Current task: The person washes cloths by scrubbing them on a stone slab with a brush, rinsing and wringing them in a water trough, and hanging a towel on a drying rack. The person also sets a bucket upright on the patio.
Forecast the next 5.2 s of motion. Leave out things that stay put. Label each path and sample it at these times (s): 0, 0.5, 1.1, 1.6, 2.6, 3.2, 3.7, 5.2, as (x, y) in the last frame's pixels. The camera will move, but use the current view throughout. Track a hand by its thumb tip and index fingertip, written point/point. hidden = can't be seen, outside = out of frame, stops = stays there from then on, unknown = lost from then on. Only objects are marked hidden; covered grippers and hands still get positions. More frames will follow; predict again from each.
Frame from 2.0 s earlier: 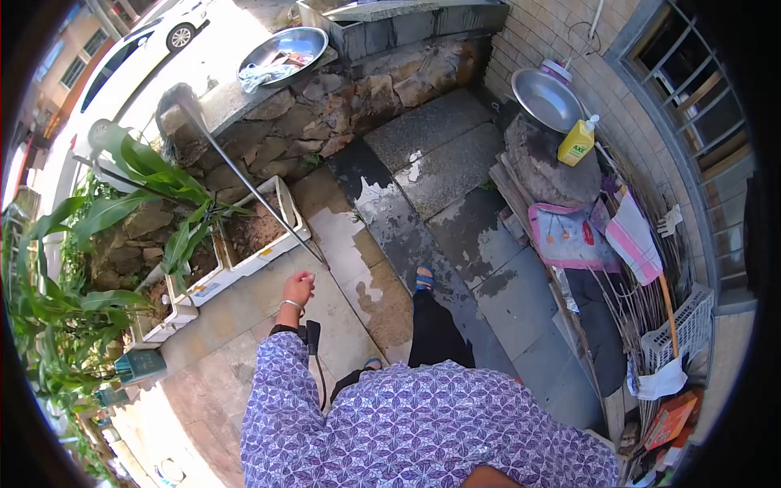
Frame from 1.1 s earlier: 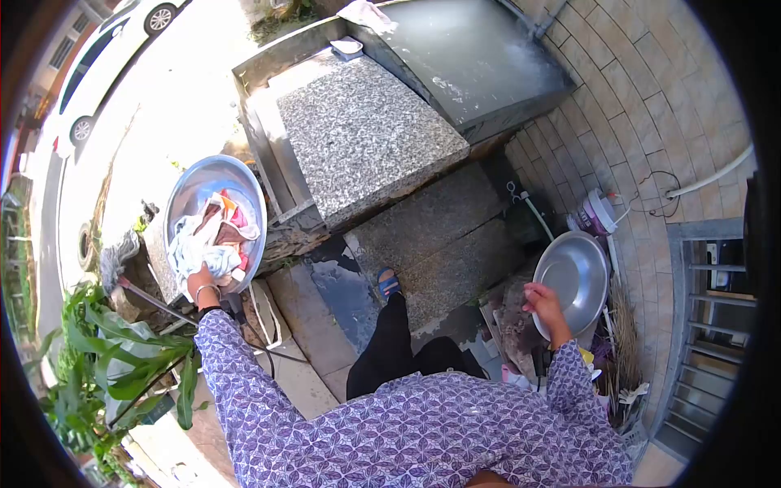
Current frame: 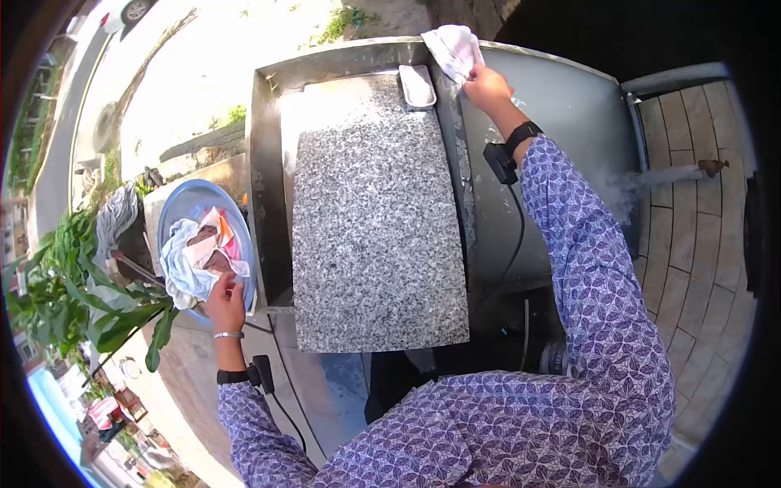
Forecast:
light blue cloth with dark stripes: (185, 262) (182, 260) (175, 258) (306, 208) (372, 267) (366, 266) (364, 204) (333, 274)
white scrub brush: (416, 85) (399, 80) (399, 106) (533, 163) (349, 159) (352, 217) (440, 116) (345, 161)
left hand: (237, 283)/(232, 275) (196, 279)/(186, 285) (140, 269)/(139, 261) (245, 247)/(252, 228) (370, 340)/(374, 337) (368, 339)/(368, 337) (348, 254)/(354, 241) (306, 370)/(313, 361)
right hand: (466, 83)/(470, 74) (392, 97)/(398, 83) (393, 114)/(397, 93) (523, 184)/(533, 154) (361, 183)/(343, 164) (367, 217)/(339, 201) (427, 116)/(430, 95) (356, 191)/(338, 165)

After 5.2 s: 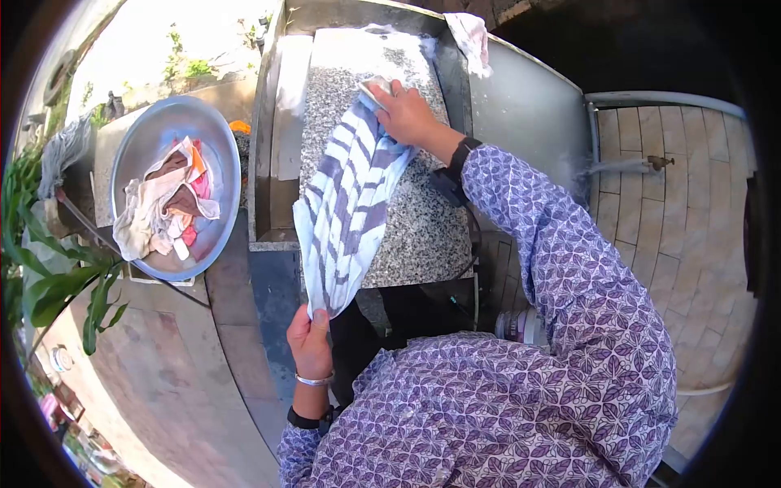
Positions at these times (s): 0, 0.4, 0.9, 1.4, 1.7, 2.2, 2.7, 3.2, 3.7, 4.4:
light blue cloth with dark stripes: (349, 201) (349, 195) (358, 186) (398, 124) (402, 123) (380, 151) (368, 171) (369, 133) (371, 162) (355, 123)
white scrub brush: (375, 94) (373, 83) (377, 87) (526, 145) (477, 120) (387, 84) (353, 137) (342, 169) (361, 96) (362, 79)
left hand: (319, 312)/(325, 301) (324, 306)/(331, 300) (312, 315)/(317, 293) (356, 144)/(338, 126) (369, 146)/(358, 138) (361, 209)/(366, 214) (356, 221)/(359, 230) (357, 222)/(357, 232) (357, 223)/(360, 231) (348, 126)/(342, 135)
right hand: (382, 122)/(369, 95) (376, 109)/(364, 82) (384, 98)/(379, 73) (522, 149)/(531, 135) (484, 137)/(485, 116) (390, 108)/(378, 85) (372, 144)/(348, 118) (359, 156)/(331, 135) (373, 122)/(354, 101) (366, 88)/(360, 63)

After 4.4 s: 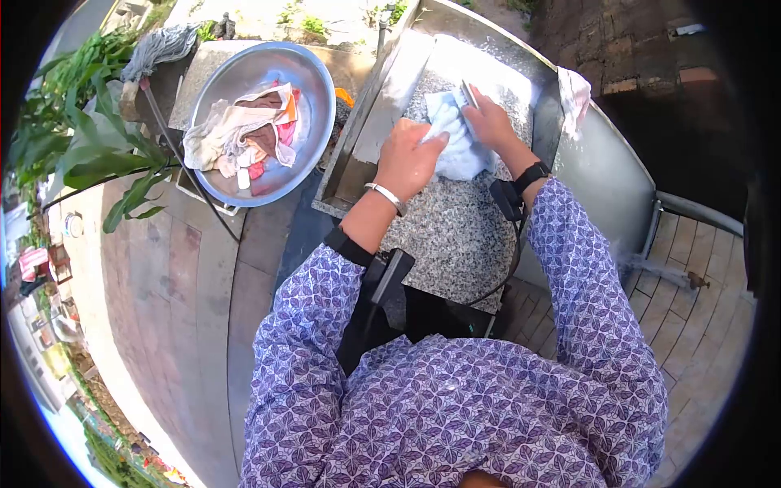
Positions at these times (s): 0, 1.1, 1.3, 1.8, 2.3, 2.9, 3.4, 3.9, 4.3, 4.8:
light blue cloth with dark stripes: (454, 137) (482, 188) (485, 189) (484, 160) (464, 180) (449, 192) (444, 178) (440, 181) stops
white scrub brush: (469, 99) (501, 113) (505, 114) (472, 173) (507, 118) (442, 151) (461, 161) (477, 111) (470, 125) (496, 111)
left hand: (448, 137)/(438, 142) (470, 175)/(448, 164) (464, 169)/(452, 172) (435, 184)/(436, 177) (407, 194)/(415, 186) (392, 197)/(397, 192) (372, 199)/(381, 192) (377, 211)/(385, 205) (378, 211)/(386, 205) (370, 208)/(379, 202)
right hand: (470, 108)/(472, 84) (500, 126)/(499, 102) (503, 124)/(505, 101) (466, 197)/(469, 160) (498, 138)/(501, 114) (459, 156)/(453, 127) (476, 167)/(469, 141) (471, 135)/(470, 107) (469, 156)/(463, 129) (488, 132)/(489, 107)

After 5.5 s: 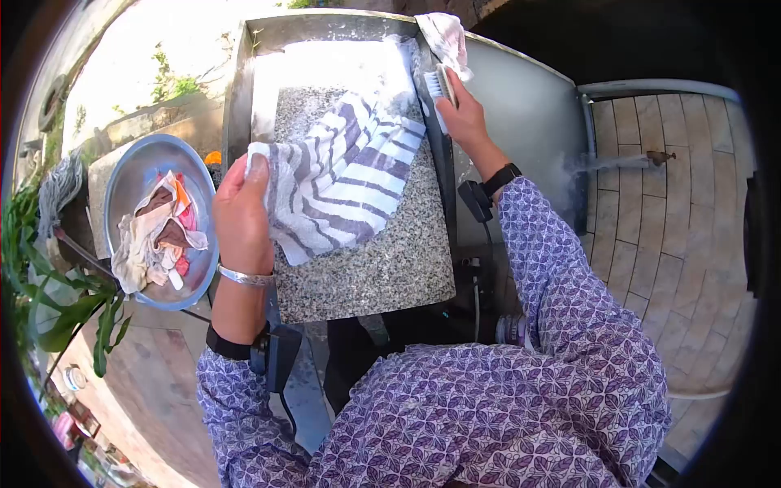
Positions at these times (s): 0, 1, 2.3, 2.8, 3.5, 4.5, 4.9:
light blue cloth with dark stripes: (339, 177) (360, 193) (325, 177) (321, 204) (320, 220) (320, 210) (319, 187)
white scrub brush: (439, 93) (384, 80) (516, 128) (329, 130) (306, 192) (315, 187) (330, 236)
left hand: (259, 161)/(269, 150) (367, 280)/(370, 273) (357, 273)/(360, 268) (358, 284)/(354, 286) (353, 298)/(353, 296) (354, 295)/(353, 294) (355, 295)/(357, 286)
right hand: (437, 102)/(448, 71) (379, 103)/(373, 85) (496, 128)/(510, 118) (344, 154)/(324, 128) (319, 196)/(295, 171) (337, 202)/(304, 186) (339, 213)/(311, 196)

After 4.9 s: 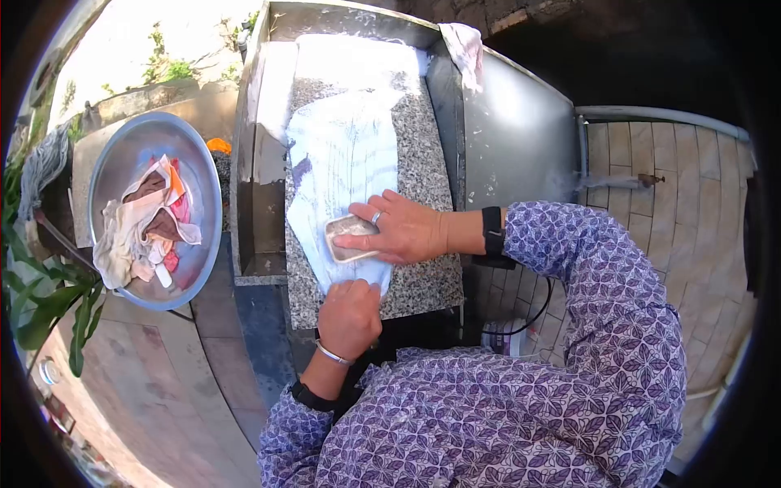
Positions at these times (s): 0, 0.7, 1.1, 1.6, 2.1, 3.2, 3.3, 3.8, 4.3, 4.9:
light blue cloth with dark stripes: (343, 185) (343, 190) (343, 184) (343, 187) (350, 177) (352, 183) (347, 189) (348, 196) (348, 202) (623, 166)
white scrub brush: (351, 238) (348, 84) (349, 79) (346, 81) (348, 82) (364, 167) (384, 97) (375, 86) (344, 81) (467, 147)
left hand: (375, 300)/(378, 291) (374, 297)/(376, 290) (374, 297)/(375, 291) (374, 297)/(376, 286) (374, 280)/(371, 271) (313, 229)/(318, 215) (310, 246)/(317, 230) (309, 272)/(318, 258) (291, 274)/(299, 265) (665, 117)/(650, 103)
right hand: (362, 215)/(334, 195) (349, 109)/(340, 82) (352, 98)/(345, 74) (351, 95)/(343, 71) (356, 88)/(351, 63) (375, 182)/(363, 148) (380, 120)/(378, 96) (364, 108)/(364, 83) (352, 96)/(347, 74) (460, 219)/(463, 190)

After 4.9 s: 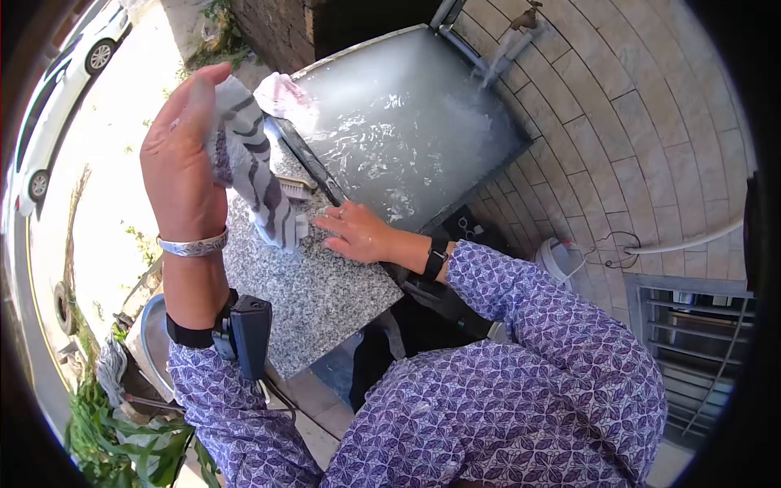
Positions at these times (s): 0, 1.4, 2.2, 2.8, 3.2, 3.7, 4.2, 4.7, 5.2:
light blue cloth with dark stripes: (250, 159) (459, 105) (406, 137) (424, 143) (417, 147) (413, 144) (422, 142) (423, 137) (432, 141)
left hand: (208, 88)/(226, 75) (481, 71)/(482, 66) (403, 147)/(387, 156) (412, 129)/(412, 133) (400, 134)/(410, 130) (395, 131)/(409, 127) (406, 128)/(414, 129) (404, 128)/(407, 132) (420, 134)/(422, 130)
right hand: (333, 239)/(321, 215) (446, 127)/(435, 128) (416, 136)/(419, 125) (429, 125)/(431, 128) (415, 126)/(423, 129) (417, 140)/(419, 118) (425, 118)/(424, 127) (437, 118)/(436, 126) (434, 113)/(439, 120)

